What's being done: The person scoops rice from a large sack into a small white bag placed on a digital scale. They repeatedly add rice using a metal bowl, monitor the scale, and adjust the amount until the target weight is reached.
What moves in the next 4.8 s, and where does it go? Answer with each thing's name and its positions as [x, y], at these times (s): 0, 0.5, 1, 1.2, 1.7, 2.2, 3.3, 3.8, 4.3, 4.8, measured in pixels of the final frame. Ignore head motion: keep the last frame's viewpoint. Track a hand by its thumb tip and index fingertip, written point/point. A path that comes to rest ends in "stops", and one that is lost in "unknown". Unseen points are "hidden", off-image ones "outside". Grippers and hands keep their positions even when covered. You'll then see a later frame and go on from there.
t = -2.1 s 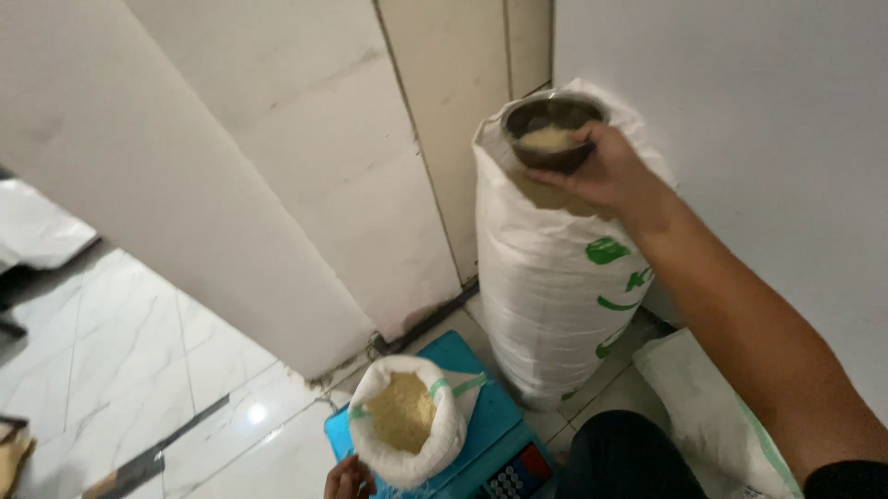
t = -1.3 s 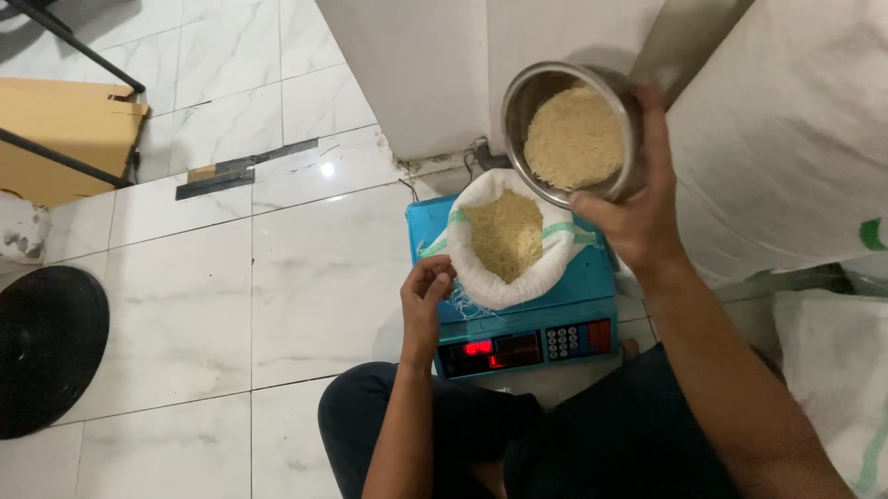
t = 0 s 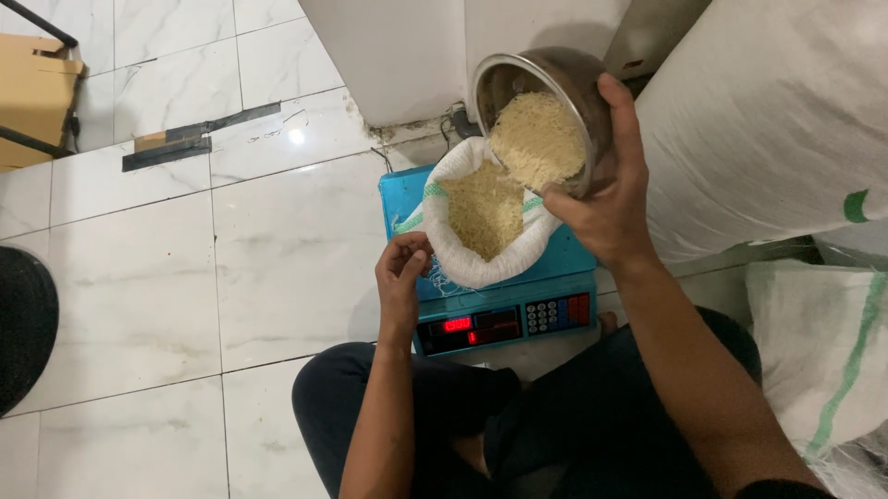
metal bowl: [544, 123] [549, 120] [549, 120] [546, 122] [550, 121] [553, 119] hidden [532, 168] [496, 192] [551, 162]
left hand: [424, 250]/[426, 240] [424, 252]/[426, 241] [424, 252]/[427, 241] [425, 252]/[427, 241] [425, 252]/[426, 242] [425, 253]/[426, 241] [428, 242]/[435, 236] [450, 254]/[443, 243] [454, 253]/[445, 241] [423, 245]/[430, 245]
right hand: [546, 183]/[600, 83] [551, 182]/[614, 78] [551, 184]/[613, 79] [551, 186]/[611, 81] [550, 182]/[615, 78] [551, 185]/[618, 75] unknown

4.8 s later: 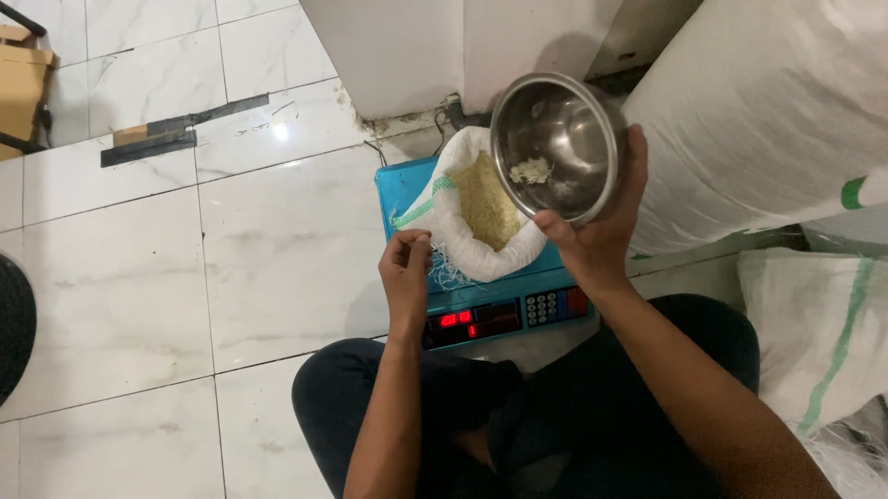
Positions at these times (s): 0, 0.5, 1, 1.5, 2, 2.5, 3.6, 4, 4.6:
metal bowl: [558, 148] [543, 149] [532, 160] [497, 180] [485, 182] [543, 134] [539, 131] [530, 136] [527, 140]
small white bag with green stripe: [480, 208] [480, 208] [481, 216] [470, 227] [472, 231] [479, 221] stops
left hand: [423, 237]/[430, 236] [421, 238]/[430, 238] [459, 210]/[446, 204] [425, 214]/[434, 210] [437, 207]/[439, 193] [419, 206]/[401, 198] [405, 250]/[420, 257] stops
right hand: [527, 215]/[642, 131] [526, 205]/[621, 124] [513, 200]/[583, 121] [506, 225]/[514, 139] [485, 220]/[522, 142] [552, 189]/[620, 83] [540, 194]/[590, 92] [533, 196]/[580, 95] [530, 198]/[571, 98]

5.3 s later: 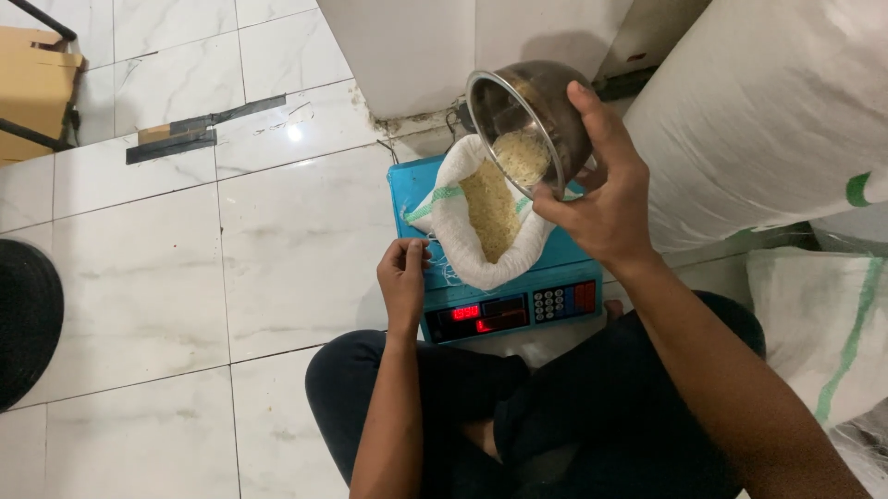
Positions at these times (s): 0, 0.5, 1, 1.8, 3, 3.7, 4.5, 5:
metal bowl: [529, 130] [531, 129] [529, 132] [534, 125] outside outside outside outside
small white bag with green stripe: [486, 216] [486, 216] [486, 216] [486, 216] [486, 216] [491, 217] [483, 224] [484, 241]
left hand: [415, 241]/[429, 248] [415, 241]/[429, 247] [414, 240]/[428, 247] [414, 241]/[428, 248] [444, 202]/[445, 190] [429, 216]/[419, 208] [406, 215]/[403, 185] [397, 315]/[401, 285]
right hand: [537, 186]/[571, 92] [536, 187]/[574, 91] [536, 189]/[569, 93] [536, 188]/[580, 86] outside [715, 68]/[717, 54] [560, 164]/[557, 135] [557, 241]/[563, 235]

